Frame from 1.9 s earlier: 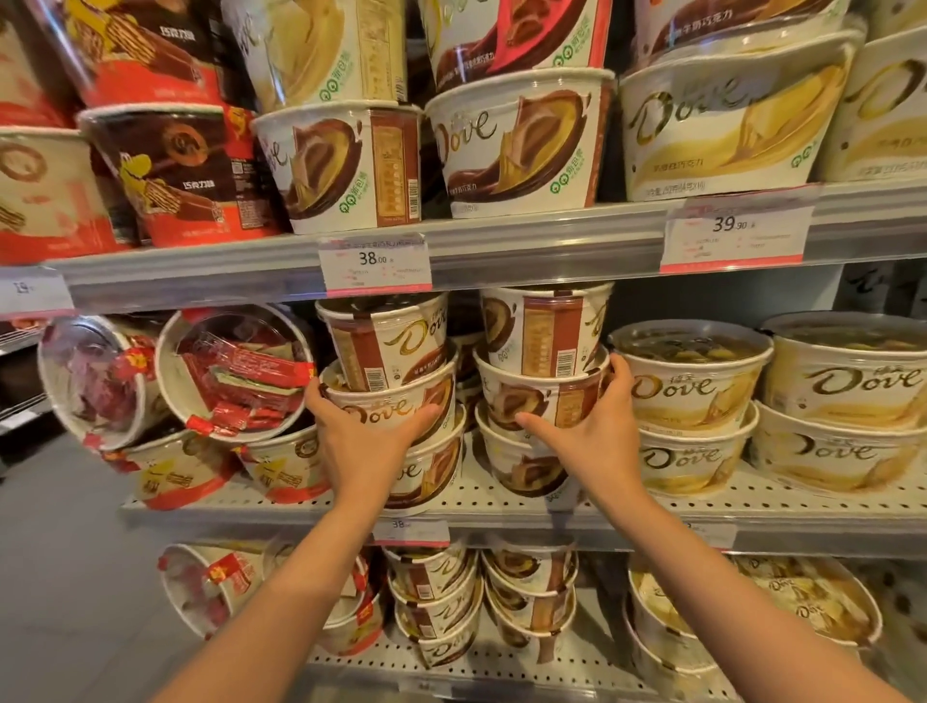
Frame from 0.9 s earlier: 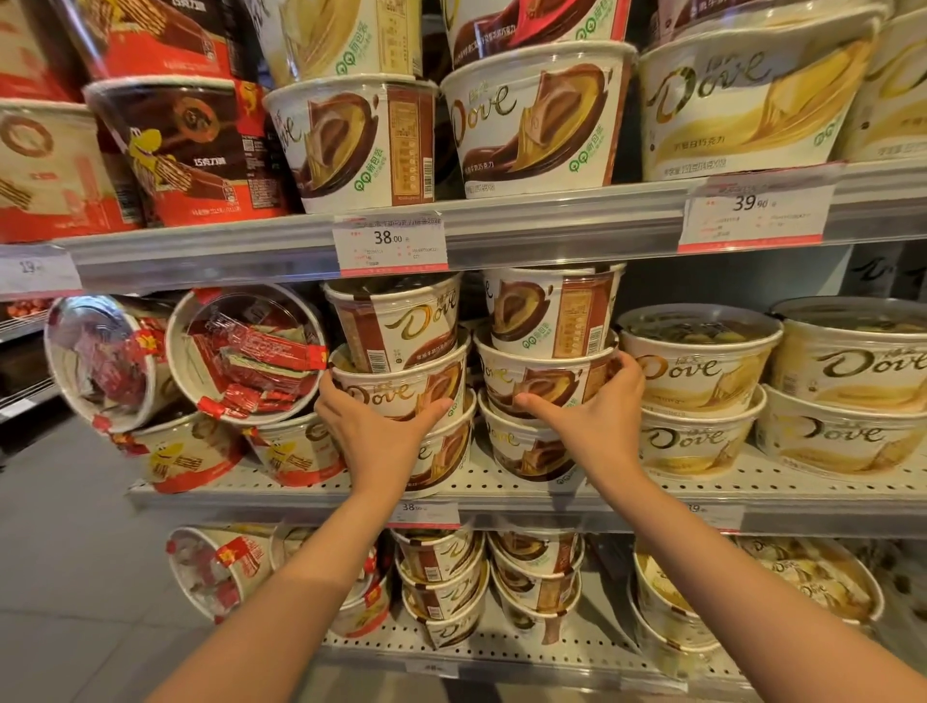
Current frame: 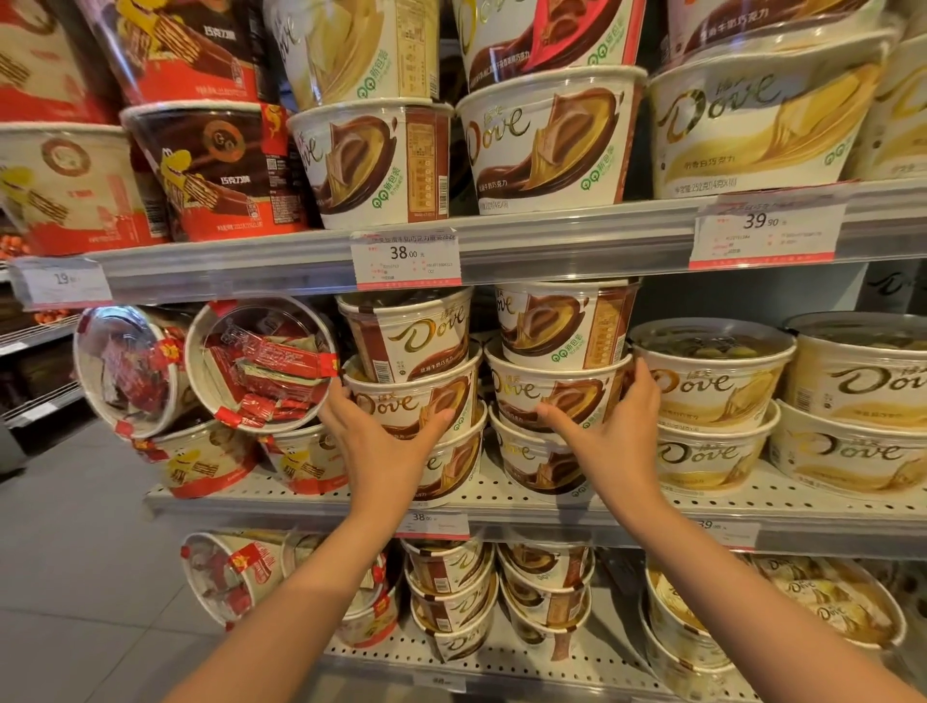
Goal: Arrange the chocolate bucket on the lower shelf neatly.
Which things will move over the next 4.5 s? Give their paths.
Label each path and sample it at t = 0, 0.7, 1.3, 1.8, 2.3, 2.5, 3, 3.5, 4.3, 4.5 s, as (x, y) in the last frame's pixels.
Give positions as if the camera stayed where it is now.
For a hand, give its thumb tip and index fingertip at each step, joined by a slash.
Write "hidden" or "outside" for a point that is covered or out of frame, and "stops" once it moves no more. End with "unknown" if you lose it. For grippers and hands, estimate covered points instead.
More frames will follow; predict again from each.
brown and white Dove chocolate tub: (550, 455) (550, 455) (550, 455) (550, 455) (550, 455) (550, 455) (558, 453) (558, 453) (542, 452) (531, 449)
left hand: (452, 408)/(341, 366) (428, 359)/(337, 322) (431, 346)/(332, 315) (445, 344)/(334, 311) (433, 372)/(342, 327) (453, 454)/(359, 412) (461, 473)/(362, 433) (455, 475)/(358, 422) (430, 500)/(359, 421) (401, 505)/(350, 423)
right hand: (538, 405)/(630, 344) (539, 340)/(642, 293) (532, 335)/(638, 294) (521, 341)/(626, 304) (543, 347)/(615, 310) (559, 426)/(634, 388) (515, 465)/(629, 413) (520, 471)/(626, 411) (514, 473)/(625, 408) (508, 478)/(603, 397)

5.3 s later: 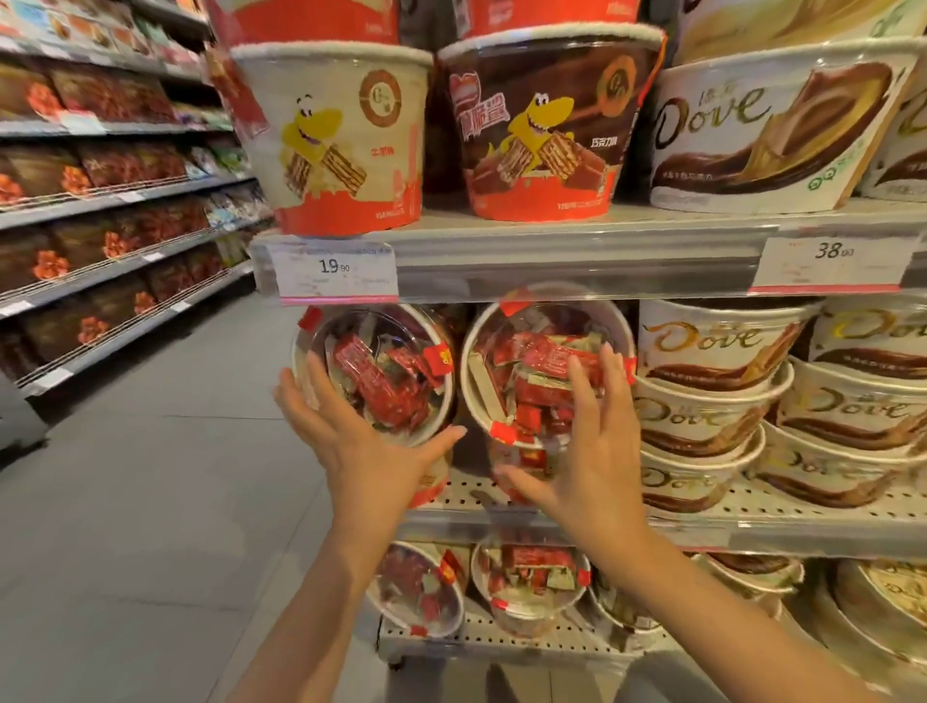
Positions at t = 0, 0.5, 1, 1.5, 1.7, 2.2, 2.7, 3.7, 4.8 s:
cream and red Nestle wafer tub: (547, 374) (547, 365) (549, 359) (534, 363) (529, 361) (526, 360) (539, 368) (542, 360) (542, 360)
cream and red Nestle wafer tub: (420, 475) (420, 475) (420, 475) (420, 475) (420, 475) (420, 475) (420, 475) (400, 455) (395, 450)
cream and red Nestle wafer tub: (529, 471) (529, 471) (529, 471) (529, 471) (529, 471) (529, 471) (529, 471) (541, 450) (535, 456)
left hand: (467, 427)/(325, 344) (447, 413)/(310, 346) (433, 392)/(353, 342) (459, 424)/(299, 345) (443, 419)/(297, 347) (433, 419)/(304, 361) (436, 420)/(317, 368) (443, 485)/(325, 416) (446, 473)/(333, 413)
right hand: (495, 455)/(578, 352) (497, 425)/(569, 346) (522, 389)/(552, 343) (506, 380)/(558, 335) (501, 383)/(557, 318) (486, 386)/(608, 316) (489, 410)/(621, 350) (514, 470)/(599, 438) (502, 494)/(588, 421)

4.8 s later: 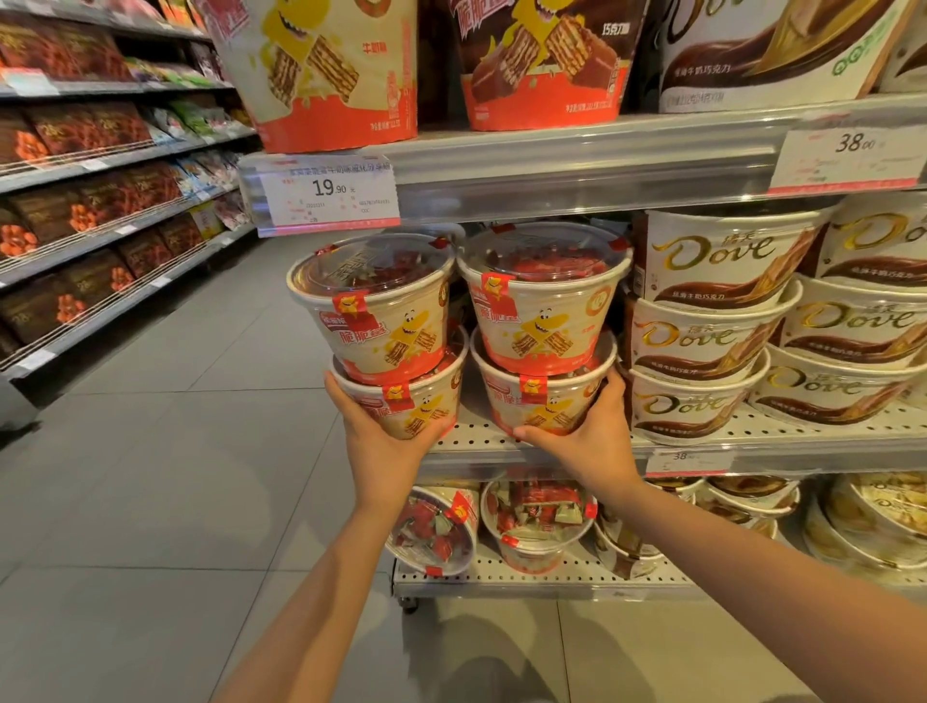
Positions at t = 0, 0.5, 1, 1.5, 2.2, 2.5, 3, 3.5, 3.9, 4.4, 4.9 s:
cream and red Nestle wafer tub: (433, 529) (433, 529) (433, 529) (433, 521) (445, 510) (447, 506) (437, 501) stops
cream and red Nestle wafer tub: (537, 515) (537, 515) (537, 515) (543, 508) (543, 509) (546, 508) (545, 501) (543, 500) stops
left hand: (454, 414)/(335, 359) (451, 415)/(341, 364) (478, 567)/(367, 503) (486, 556)/(386, 487) (468, 514)/(439, 478) (462, 520)/(422, 469) (474, 512)/(387, 478) (470, 541)/(379, 490) (441, 539)/(390, 486) (447, 534)/(388, 489) (462, 539)/(404, 489)
right hand: (511, 430)/(593, 356) (546, 444)/(594, 367) (537, 544)/(588, 504) (554, 515)/(576, 497) (587, 490)/(571, 506) (565, 534)/(576, 485) (520, 542)/(574, 476) (513, 541)/(568, 480) (521, 544)/(568, 475) (526, 549)/(572, 476) (524, 537)/(567, 478)

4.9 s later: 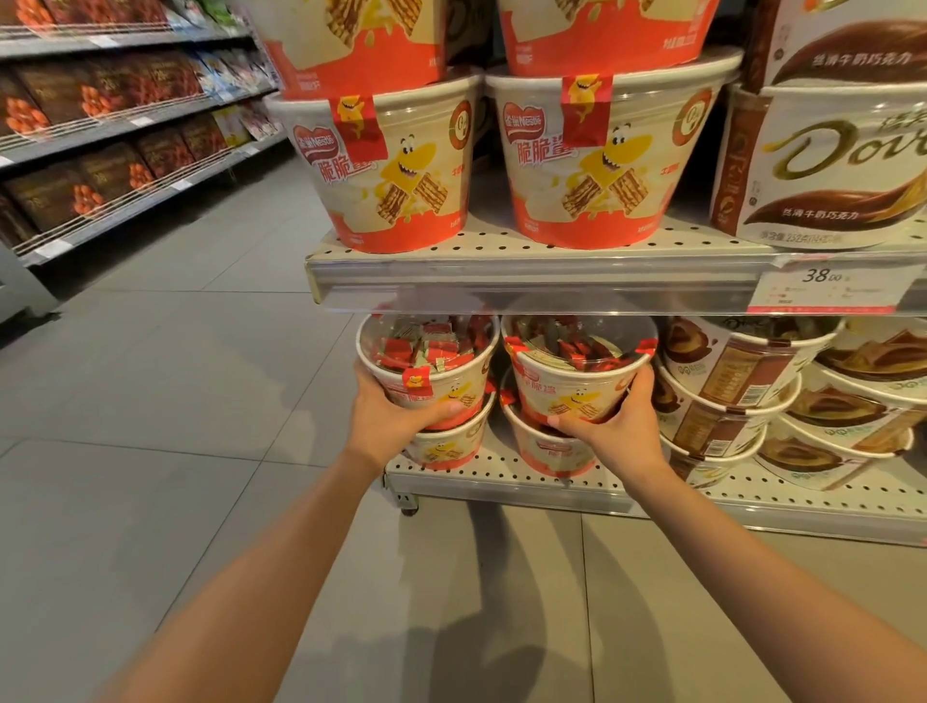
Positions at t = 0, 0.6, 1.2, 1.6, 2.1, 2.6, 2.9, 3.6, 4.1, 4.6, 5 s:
brown and white Dove chocolate tub: (744, 359) (744, 359) (744, 359) (744, 359) (744, 359) (727, 362) (707, 361) (709, 358) (706, 356) (728, 355) (718, 353)
brown and white Dove chocolate tub: (726, 419) (726, 419) (726, 419) (726, 419) (726, 419) (718, 418) (697, 418) (700, 410) (698, 409) (718, 407) (710, 406)
brown and white Dove chocolate tub: (710, 459) (710, 459) (710, 459) (710, 459) (753, 459) (750, 458) (724, 459) (742, 453) stops
brown and white Dove chocolate tub: (876, 355) (876, 355) (876, 355) (876, 355) (876, 355) (880, 362) (887, 359) (884, 359) (901, 359) stops
brown and white Dove chocolate tub: (849, 410) (849, 410) (849, 410) (849, 410) (849, 410) (860, 413) (862, 412) (861, 411) (872, 413) stops
brown and white Dove chocolate tub: (821, 457) (821, 457) (821, 457) (821, 457) (844, 453) (845, 456) (847, 457) (870, 458) (870, 458) (869, 462) (866, 464)
left hand: (464, 409)/(398, 355) (461, 406)/(392, 354) (466, 399)/(398, 350) (512, 466)/(456, 450) (771, 481)/(664, 402) (788, 454)/(671, 395) (731, 465)/(672, 392) (761, 434)/(638, 379) (740, 446)/(639, 377) (778, 417)/(647, 364) (768, 413)/(640, 358)
right hand: (548, 419)/(613, 352) (531, 407)/(622, 350) (544, 423)/(616, 345) (678, 477)/(721, 392) (833, 441)/outside (829, 446)/(886, 380) (846, 450)/(884, 386) (827, 430)/(901, 379) (868, 450)/(910, 380) (854, 445)/outside (851, 451)/(896, 398)

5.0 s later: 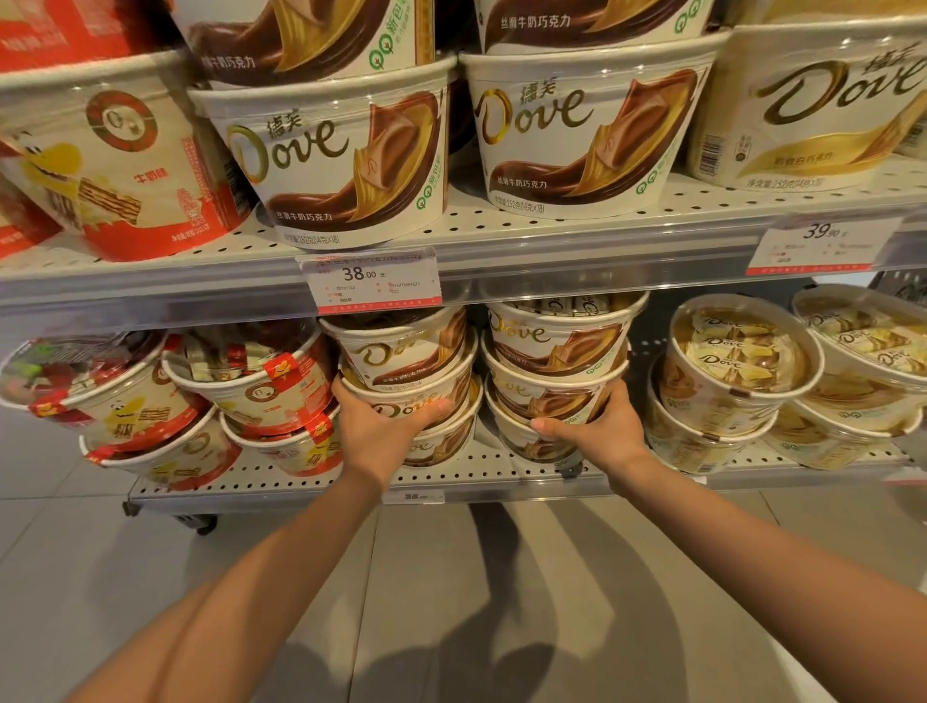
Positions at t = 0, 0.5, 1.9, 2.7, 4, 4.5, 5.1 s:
brown and white Dove chocolate tub: (395, 345) (407, 340) (407, 337) (405, 340) (408, 337) stops
brown and white Dove chocolate tub: (408, 396) (420, 393) (420, 390) (419, 395) (430, 396) stops
left hand: (449, 398)/(350, 354) (443, 412)/(382, 347) (464, 424)/(391, 375) (460, 431)/(372, 373) (457, 366)/(368, 324) (502, 410)/(426, 358) (805, 405)/(778, 335)
right hand: (530, 423)/(589, 368) (571, 427)/(580, 361) (541, 401)/(611, 333) (544, 400)/(629, 326) (521, 343)/(643, 305) (625, 381)/(679, 288) (857, 397)/(862, 330)

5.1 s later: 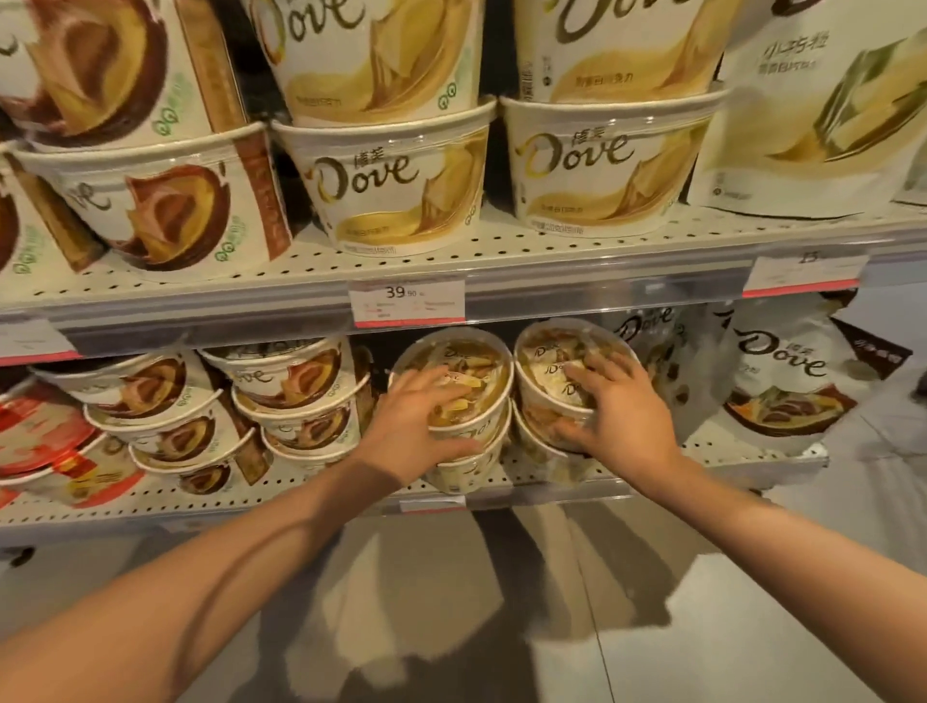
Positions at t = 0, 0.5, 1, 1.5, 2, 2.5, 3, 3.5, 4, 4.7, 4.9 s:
gold and cream Dove white chocolate tub: (463, 457) (463, 457) (463, 457) (463, 457) (463, 457) (455, 452) (454, 448) (452, 445) stops
gold and cream Dove white chocolate tub: (558, 446) (558, 446) (558, 446) (558, 446) (558, 446) (558, 446) (558, 446) (558, 446) (573, 447) (578, 440) (575, 439)
left hand: (480, 436)/(474, 371) (466, 430)/(459, 385) (441, 421)/(438, 374) (493, 452)/(392, 402) (480, 466)/(424, 401) (468, 438)/(394, 416) (449, 445)/(448, 423) (460, 444)/(440, 430) (541, 456)/(533, 458) (575, 409)/(576, 347) (541, 416)/(565, 343)
right hand: (550, 424)/(567, 362) (553, 428)/(567, 369) (576, 428)/(590, 356) (553, 436)/(642, 389) (566, 439)/(612, 385) (564, 439)/(613, 376) (577, 433)/(610, 372) (551, 429)/(633, 374) (560, 450)/(628, 393) (573, 446)/(615, 397) (555, 431)/(626, 387)

